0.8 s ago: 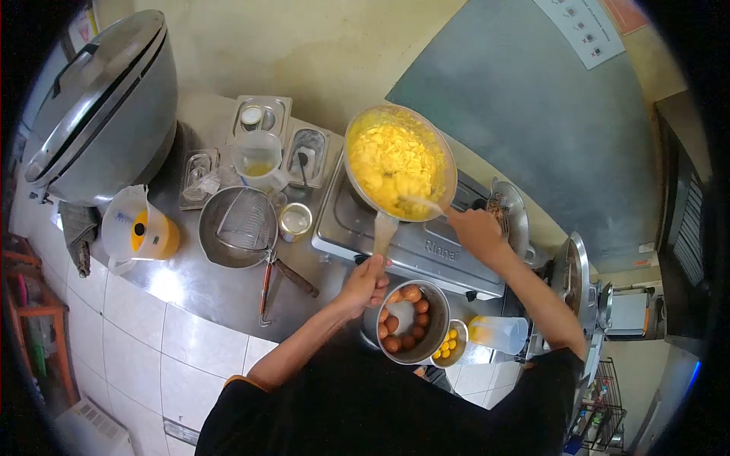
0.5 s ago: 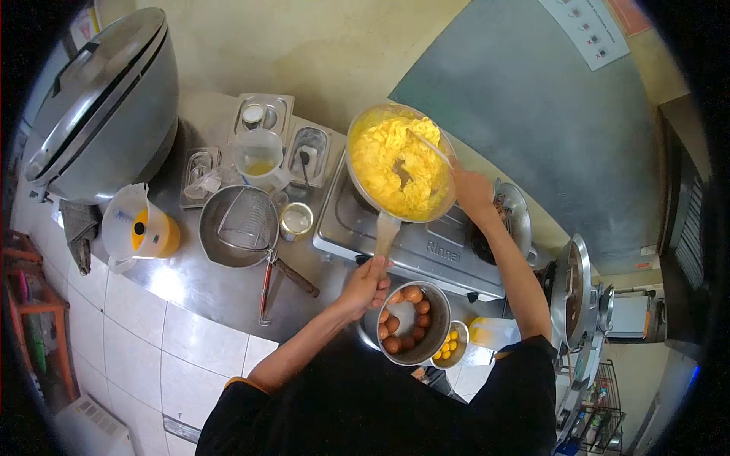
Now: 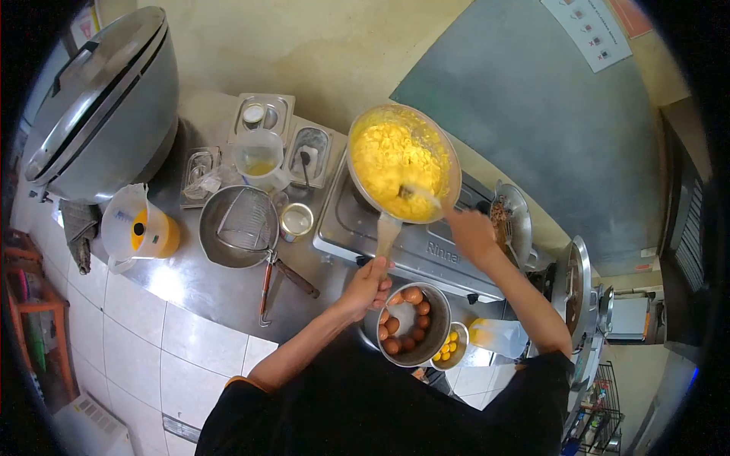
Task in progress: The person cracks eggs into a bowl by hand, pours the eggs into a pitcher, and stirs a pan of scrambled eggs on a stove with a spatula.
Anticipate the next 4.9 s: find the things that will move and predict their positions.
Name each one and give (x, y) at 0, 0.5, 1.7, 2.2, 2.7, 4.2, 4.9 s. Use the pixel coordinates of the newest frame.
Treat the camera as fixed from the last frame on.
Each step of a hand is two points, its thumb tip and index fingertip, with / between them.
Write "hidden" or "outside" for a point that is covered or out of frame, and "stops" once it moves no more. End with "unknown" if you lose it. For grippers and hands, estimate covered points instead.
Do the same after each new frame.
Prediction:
pale spatula: (429, 197) (446, 175) (409, 165) (419, 216) (430, 202) (434, 187) (425, 165)
right hand: (453, 218)/(445, 201) (464, 200)/(466, 194) (415, 179)/(414, 166) (447, 230)/(440, 214) (454, 228)/(449, 212) (469, 206)/(461, 187) (431, 179)/(430, 172)

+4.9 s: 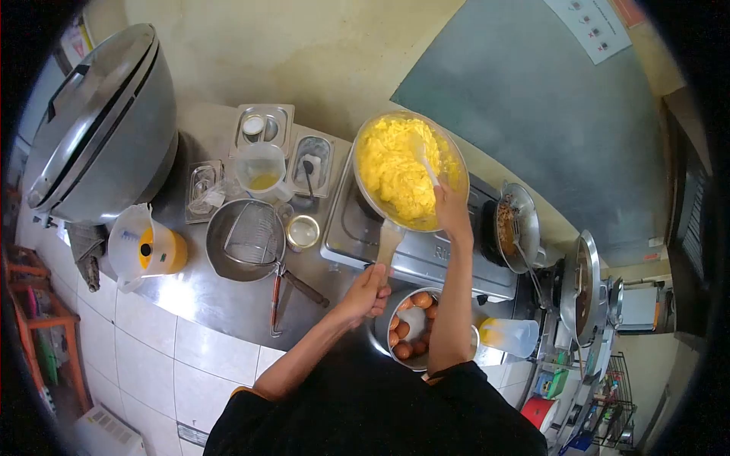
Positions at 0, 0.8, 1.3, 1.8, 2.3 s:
frying pan with wooden handle: (411, 172) (416, 189) (430, 199) (476, 233) (494, 242)
pale spatula: (429, 169) (428, 183) (455, 213) (478, 252) (490, 259)
left hand: (382, 264)/(393, 274) (406, 281)/(414, 287) (399, 281)/(407, 287) (382, 284)/(401, 285) (489, 352)/(487, 344)
right hand: (436, 185)/(435, 177) (444, 208)/(440, 199) (481, 230)/(478, 226) (493, 296)/(508, 280) (456, 362)/(450, 357)

